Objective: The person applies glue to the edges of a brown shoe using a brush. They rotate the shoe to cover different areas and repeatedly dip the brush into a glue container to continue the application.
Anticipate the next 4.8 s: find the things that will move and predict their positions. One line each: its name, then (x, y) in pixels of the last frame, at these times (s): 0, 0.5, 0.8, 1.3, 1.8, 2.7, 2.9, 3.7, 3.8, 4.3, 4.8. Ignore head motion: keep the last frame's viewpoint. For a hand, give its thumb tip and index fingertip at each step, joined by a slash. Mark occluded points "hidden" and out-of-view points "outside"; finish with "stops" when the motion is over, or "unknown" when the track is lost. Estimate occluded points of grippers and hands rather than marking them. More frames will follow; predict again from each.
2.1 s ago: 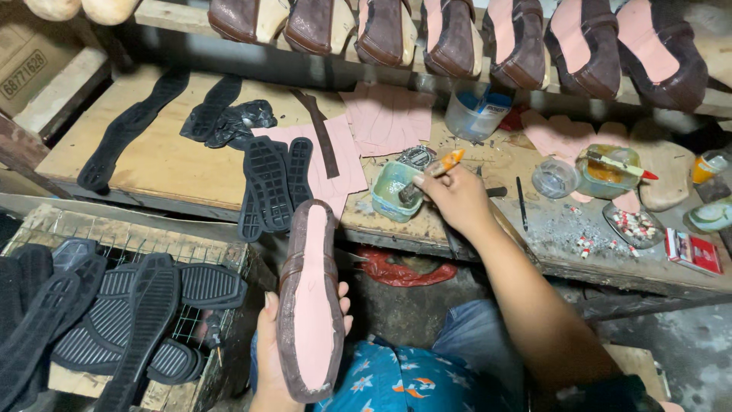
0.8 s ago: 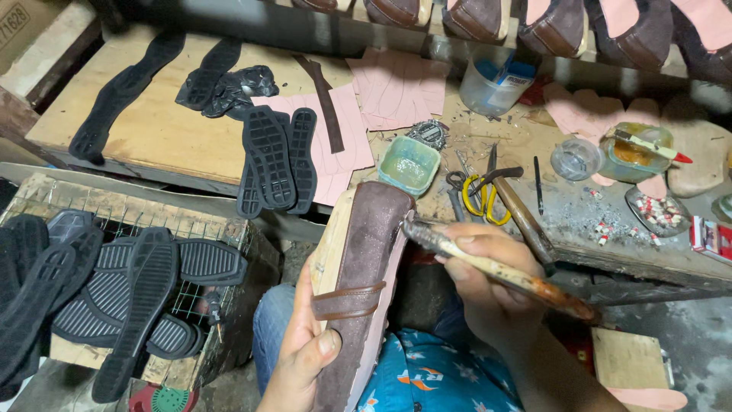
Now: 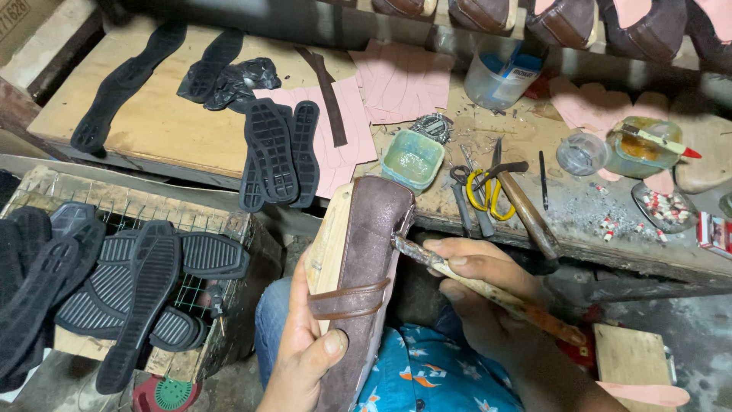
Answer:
brown shoe on wooden last: (358, 288) (357, 285) (355, 286) (352, 286) (358, 288) (353, 291) (338, 287) (320, 291) (321, 290) (337, 288) (354, 286)
glue brush with orange-tipped handle: (488, 291) (494, 284) (488, 289) (478, 296) (490, 286) (473, 266) (482, 239) (431, 142) (444, 135) (462, 188) (470, 250)
left hand: (340, 332)/(321, 242) (340, 328)/(322, 241) (343, 330)/(318, 242) (341, 325)/(316, 240) (347, 327)/(318, 245) (343, 324)/(319, 245) (319, 309)/(314, 241) (287, 295)/(308, 256) (289, 293)/(310, 255) (302, 293)/(327, 255) (327, 304)/(334, 236)
right hand: (450, 288)/(460, 262) (453, 287)/(465, 261) (448, 289)/(458, 264) (440, 300)/(447, 277) (444, 291)/(450, 270) (439, 282)/(439, 265) (450, 243)/(449, 230) (417, 147)/(432, 130) (430, 143)/(441, 132) (449, 191)/(441, 192) (437, 258)/(434, 237)

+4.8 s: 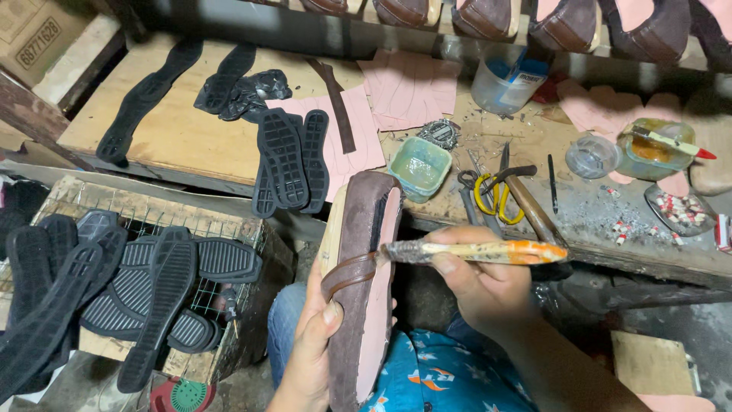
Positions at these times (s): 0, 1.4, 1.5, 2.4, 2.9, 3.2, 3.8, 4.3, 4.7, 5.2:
brown shoe on wooden last: (360, 286) (358, 41) (359, 49) (364, 110) (381, 166) (383, 183) (381, 199) (376, 197) (382, 189) (395, 201)
glue brush with orange-tipped handle: (474, 252) outside outside (494, 36) (531, 144) (528, 166) (520, 209) (507, 230) (557, 170) (528, 228)
left hand: (334, 303)/(342, 239) (329, 15)/(388, 11) (332, 18)/(388, 16) (346, 118)/(356, 65) (363, 206)/(354, 109) (360, 231)/(347, 120) (360, 232)/(358, 149) (358, 231)/(353, 144) (388, 251)/(337, 132) (375, 230)/(374, 152)
right hand: (442, 260)/(438, 240) outside outside (460, 34)/(444, 30) (481, 151)/(479, 121) (477, 176)/(475, 145) (462, 203)/(475, 172) (451, 225)/(460, 198) (496, 179)/(493, 156) (471, 214)/(491, 185)

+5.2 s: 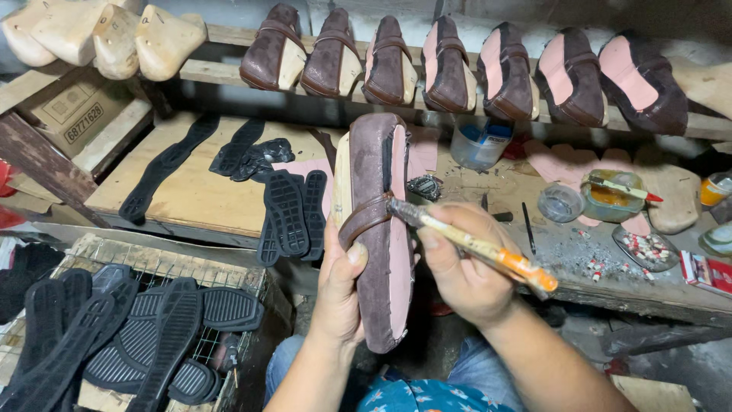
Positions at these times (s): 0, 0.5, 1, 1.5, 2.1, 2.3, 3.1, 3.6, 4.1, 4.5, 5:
brown shoe on wooden last: (376, 229) (376, 231) (376, 230) (383, 231) (374, 229) (371, 225) (371, 234) (365, 231) (339, 238) (328, 245) (329, 246)
glue brush with orange-tipped handle: (471, 243) (476, 236) (447, 267) (486, 219) (469, 245) (464, 249) (464, 254) (456, 284) (425, 191) (409, 208) (444, 209)
left hand: (361, 247)/(361, 196) (362, 250)/(357, 197) (354, 239)/(359, 197) (358, 240)/(372, 195) (353, 234)/(361, 198) (353, 231)/(357, 193) (351, 235)/(354, 197) (346, 230)/(351, 198) (313, 242)/(331, 207) (288, 246)/(293, 215) (284, 245)/(317, 211)
right hand: (431, 235)/(442, 213) (433, 230)/(436, 208) (413, 251)/(423, 229) (444, 232)/(440, 212) (426, 241)/(427, 220) (422, 246)/(423, 222) (423, 250)/(423, 228) (413, 276)/(413, 255) (413, 197)/(415, 194) (401, 217)/(410, 202) (435, 215)/(434, 215)

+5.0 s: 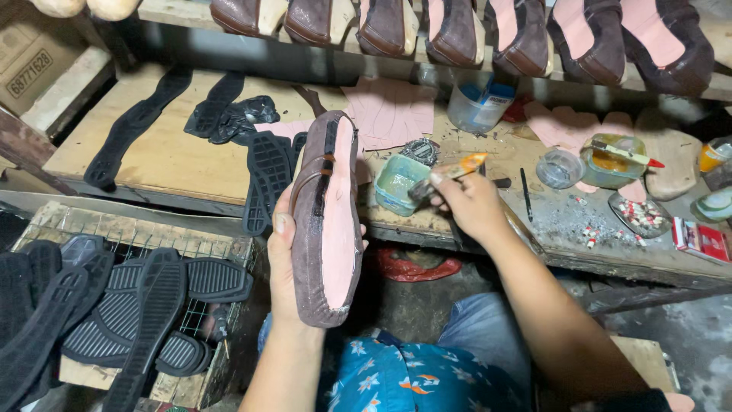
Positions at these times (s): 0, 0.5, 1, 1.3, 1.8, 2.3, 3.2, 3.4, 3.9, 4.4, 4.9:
brown shoe on wooden last: (327, 217) (361, 218) (378, 224) (379, 227) (371, 223) (363, 223) (375, 230) (373, 230) (365, 231) (369, 232) (370, 234)
glue brush with orange-tipped handle: (448, 175) (482, 192) (488, 233) (499, 224) (485, 246) (476, 282) (483, 257) (479, 260) (473, 279) (472, 288) (469, 273)
left hand: (275, 217)/(312, 178) (325, 218)/(333, 181) (353, 230)/(349, 184) (361, 237)/(351, 185) (355, 225)/(344, 182) (347, 217)/(339, 183) (354, 226)/(351, 187) (352, 223)/(348, 186) (345, 222)/(344, 190) (351, 223)/(346, 194) (352, 224)/(347, 194)
right hand: (439, 182)/(436, 182) (487, 192)/(463, 188) (463, 239)/(459, 219) (468, 231)/(467, 209) (453, 250)/(453, 227) (439, 278)/(438, 256) (424, 249)/(431, 223) (422, 253)/(426, 227) (415, 271)/(420, 246) (416, 270)/(426, 244) (413, 261)/(419, 234)

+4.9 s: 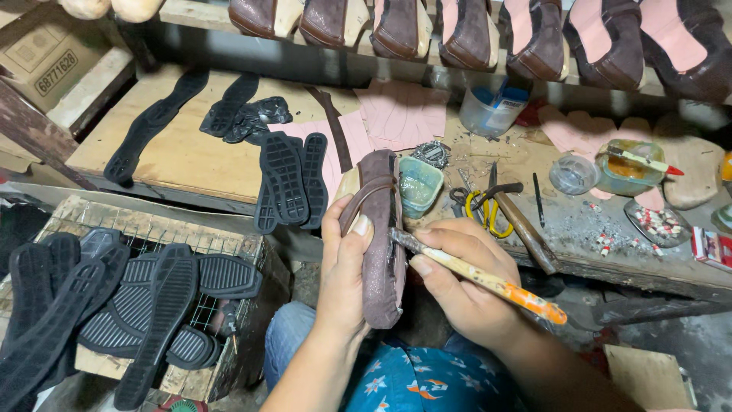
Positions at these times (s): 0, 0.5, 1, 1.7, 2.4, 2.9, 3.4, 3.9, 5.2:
brown shoe on wooden last: (379, 235) (372, 235) (378, 239) (377, 240) (383, 242) (384, 246) (381, 246) (385, 250) (390, 258)
glue brush with orange-tipped handle: (477, 276) (474, 304) (489, 308) (491, 321) (492, 327) (488, 310) (482, 331) (487, 328) (472, 328)
left hand: (361, 223)/(357, 195) (355, 223)/(351, 197) (361, 221)/(359, 195) (360, 220)/(358, 197) (365, 220)/(364, 202) (365, 220)/(366, 202) (362, 222)/(362, 202) (361, 218)/(384, 213) (365, 226)/(404, 220)
right hand: (421, 262)/(427, 235) (415, 290)/(418, 262) (428, 286)/(434, 260) (433, 306)/(433, 280) (440, 319)/(432, 296) (439, 301)/(435, 279) (432, 316)/(424, 295) (434, 313)/(427, 297) (429, 319)/(417, 304)

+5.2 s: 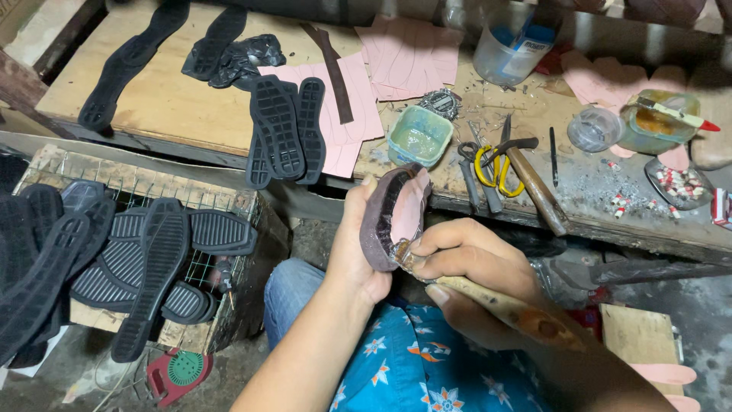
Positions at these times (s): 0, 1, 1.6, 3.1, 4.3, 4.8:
brown shoe on wooden last: (395, 217) (289, 265) (264, 198) (338, 218) (392, 232) (396, 233)
glue brush with orange-tipped handle: (489, 299) (355, 237) (330, 175) (469, 117) (507, 212) (504, 218)
left hand: (367, 180)/(412, 174) (260, 233)/(306, 238) (240, 237)/(249, 191) (363, 258)/(315, 172) (415, 277)/(382, 187) (420, 277)/(383, 187)
right hand: (439, 287)/(426, 271) (324, 255)/(316, 244) (302, 190)/(295, 184) (458, 123)/(458, 120) (471, 224)/(468, 207) (463, 227)/(461, 204)

